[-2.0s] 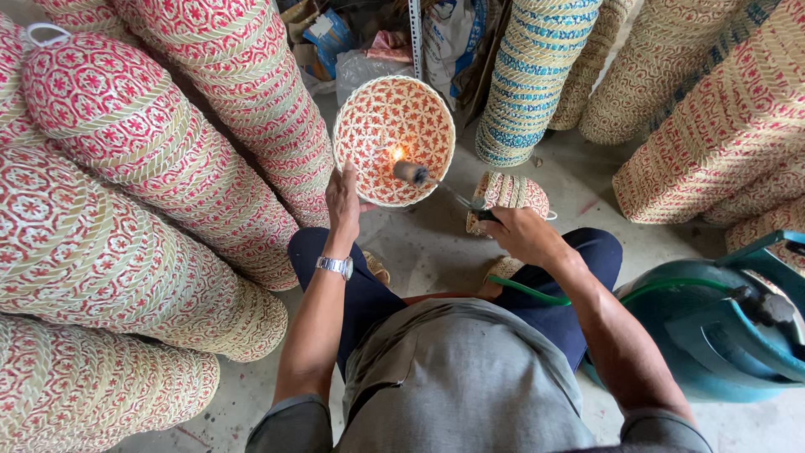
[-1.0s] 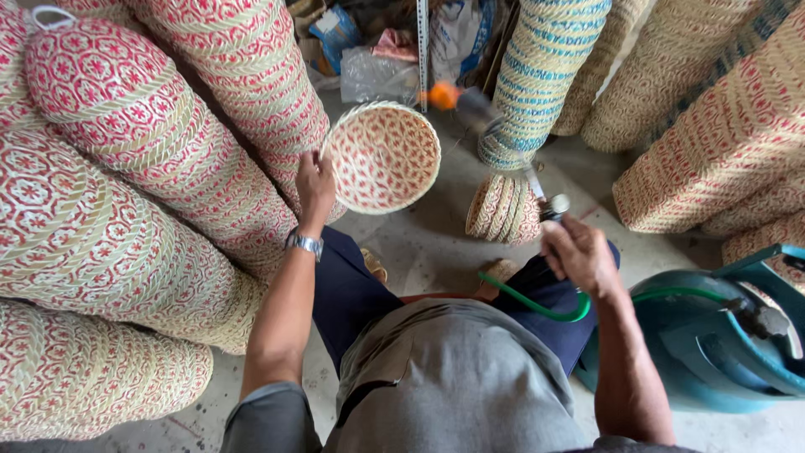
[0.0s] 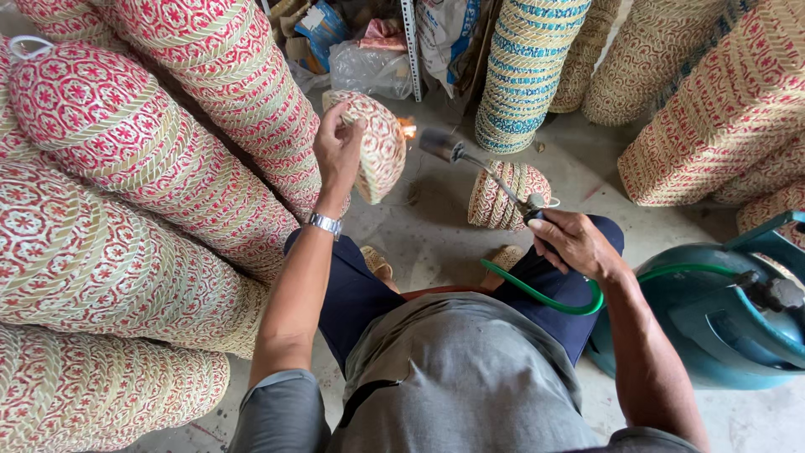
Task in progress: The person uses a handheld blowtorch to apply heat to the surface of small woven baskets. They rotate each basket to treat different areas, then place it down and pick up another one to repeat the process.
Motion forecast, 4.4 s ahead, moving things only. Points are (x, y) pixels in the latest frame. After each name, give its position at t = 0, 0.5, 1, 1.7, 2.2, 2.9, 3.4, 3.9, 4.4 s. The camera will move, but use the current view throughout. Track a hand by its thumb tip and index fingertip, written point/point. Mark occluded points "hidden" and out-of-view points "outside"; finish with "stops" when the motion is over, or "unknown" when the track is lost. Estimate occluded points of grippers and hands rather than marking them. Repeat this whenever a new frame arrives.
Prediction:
gas blowtorch with green hose: (508, 191) (493, 181) (500, 171) (496, 185) (497, 168) (486, 193) (489, 199) (471, 167) (454, 203)
small red-patterned woven basket: (370, 145) (371, 167) (355, 157) (340, 150) (345, 152) (337, 129) (324, 121) (362, 152) (348, 144)
left hand: (358, 124)/(342, 99) (336, 151)/(342, 141) (297, 154)/(304, 155) (274, 172)/(291, 154) (274, 161)/(289, 148) (289, 174)/(305, 151) (254, 140)/(266, 125) (312, 152)/(320, 155) (308, 164)/(318, 150)
right hand: (531, 222)/(540, 245) (512, 204)/(520, 227) (523, 200)/(531, 223) (521, 212)/(528, 235) (525, 198)/(532, 222) (511, 222)/(520, 245) (524, 220)/(536, 244) (501, 192)/(517, 213) (488, 226)/(508, 240)

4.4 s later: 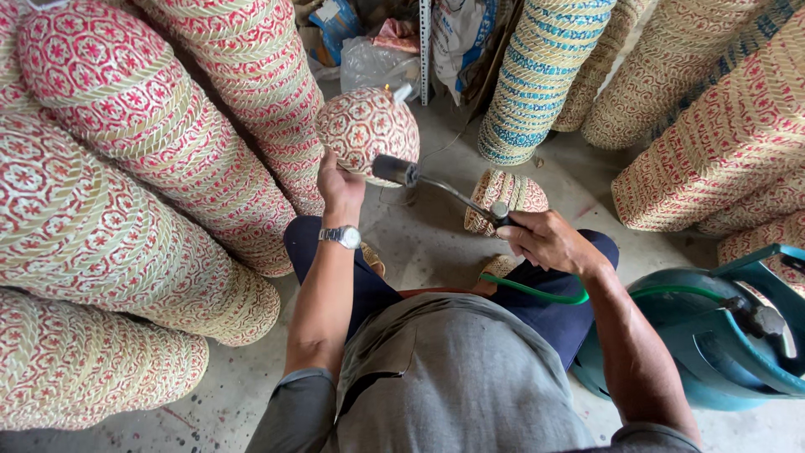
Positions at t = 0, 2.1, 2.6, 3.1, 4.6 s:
gas blowtorch with green hose: (472, 204) (545, 140) (599, 140) (570, 166) (526, 130)
small red-patterned woven basket: (367, 135) hidden hidden (374, 55) outside
right hand: (503, 229)/(521, 246) (554, 194)/(550, 214) (593, 190)/(573, 207) (564, 192)/(557, 205) (532, 177)/(532, 191)

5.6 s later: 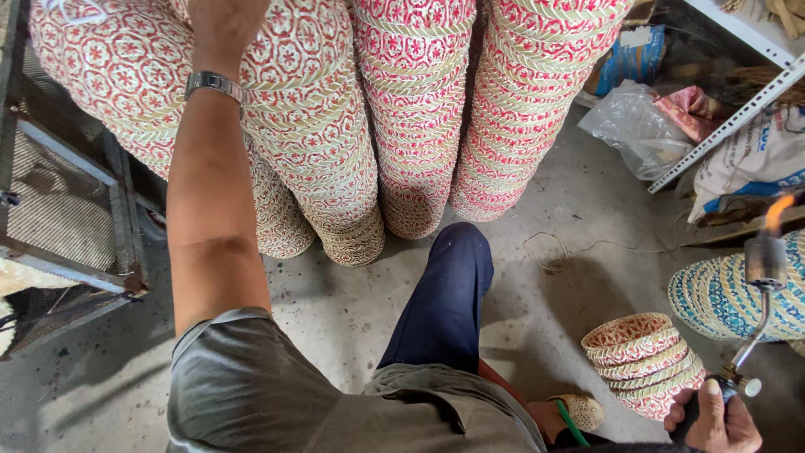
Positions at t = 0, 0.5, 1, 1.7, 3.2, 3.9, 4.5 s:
gas blowtorch with green hose: (751, 344) (758, 348) (762, 335) (734, 302) (704, 307) (637, 304) (647, 339)
small red-patterned woven basket: hidden hidden hidden hidden hidden (548, 288) (572, 293)
short stack of nested woven baskets: (644, 365) (644, 365) (644, 365) (672, 333) (646, 308) (722, 320) (660, 280)
right hand: (713, 384)/(694, 396) (718, 382)/(704, 385) (715, 366)/(704, 375) (700, 345)/(697, 355) (676, 337)/(673, 337) (589, 321)/(633, 337) (615, 357)/(624, 371)

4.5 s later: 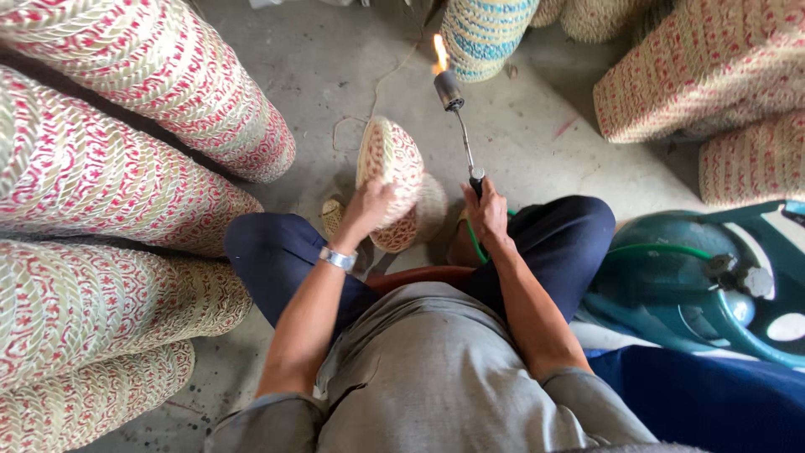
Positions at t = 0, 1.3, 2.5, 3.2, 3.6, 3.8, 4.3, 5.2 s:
gas blowtorch with green hose: (468, 151) (438, 170) (425, 195) (420, 149) (444, 156) (405, 168) (450, 122) (454, 160)
small red-patterned woven basket: (390, 182) (263, 131) (256, 116) (293, 133) (281, 125) (301, 123) (296, 123) (288, 138)
left hand: (389, 181)/(389, 179) (168, 148)/(192, 123) (181, 150)/(203, 126) (226, 142)/(241, 169) (218, 155)/(238, 144) (254, 148)/(269, 141) (228, 147)/(240, 128) (223, 168)/(234, 157)
right hand: (464, 187)/(479, 187) (473, 205)/(489, 223) (463, 216)/(480, 229) (457, 181)/(474, 199) (467, 189)/(483, 210) (446, 199)/(467, 209) (484, 163)/(497, 186) (480, 185)/(495, 207)

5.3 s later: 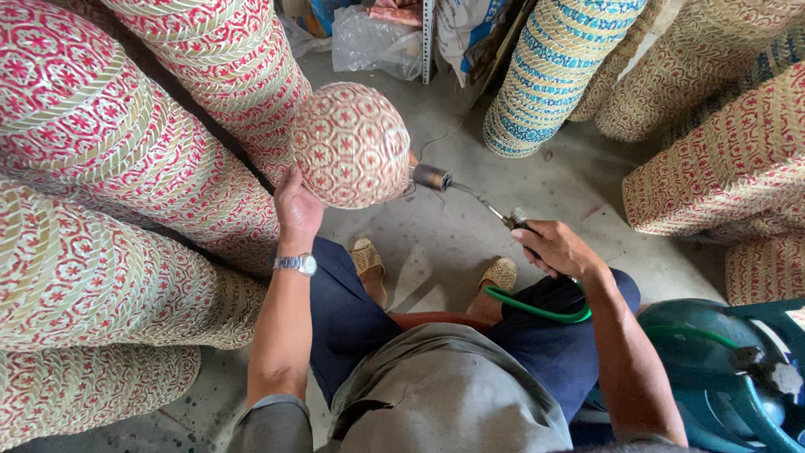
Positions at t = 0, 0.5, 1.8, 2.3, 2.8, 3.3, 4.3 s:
gas blowtorch with green hose: (491, 208) (486, 184) (453, 203) (448, 211) (423, 214) (462, 203) (495, 191)
small red-patterned woven basket: (350, 145) (346, 158) (421, 189) (383, 158) (377, 156) (347, 145) (378, 164)
left hand: (297, 170)/(307, 162) (374, 203)/(374, 198) (378, 215)/(383, 211) (367, 205)/(355, 193) (375, 209)/(356, 193) (352, 201)/(332, 185) (338, 185)/(337, 177)
right hand: (515, 233)/(529, 254) (508, 219)/(525, 237) (484, 234)/(490, 237) (469, 246)/(479, 243) (451, 242)/(461, 238) (482, 245)/(490, 248) (508, 220)/(516, 241)

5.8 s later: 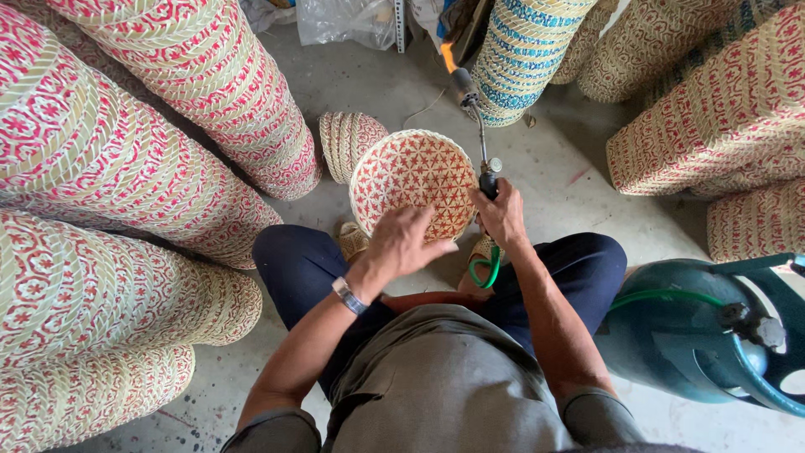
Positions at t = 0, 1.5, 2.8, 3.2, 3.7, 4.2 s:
gas blowtorch with green hose: (483, 145) (493, 187) (490, 183) (464, 196) (503, 164) (503, 140)
small red-patterned woven basket: (413, 187) (330, 135) (333, 128) (355, 132) (354, 148) (389, 171)
left hand: (442, 245)/(423, 211) (273, 171)/(291, 149) (276, 159)/(294, 137) (315, 155)/(325, 146) (292, 162)/(308, 148) (363, 185)/(367, 179)
right hand: (470, 191)/(484, 199) (526, 214)/(534, 234) (518, 213)/(525, 235) (506, 220)/(517, 238) (530, 193)/(538, 220) (527, 184)/(528, 207)

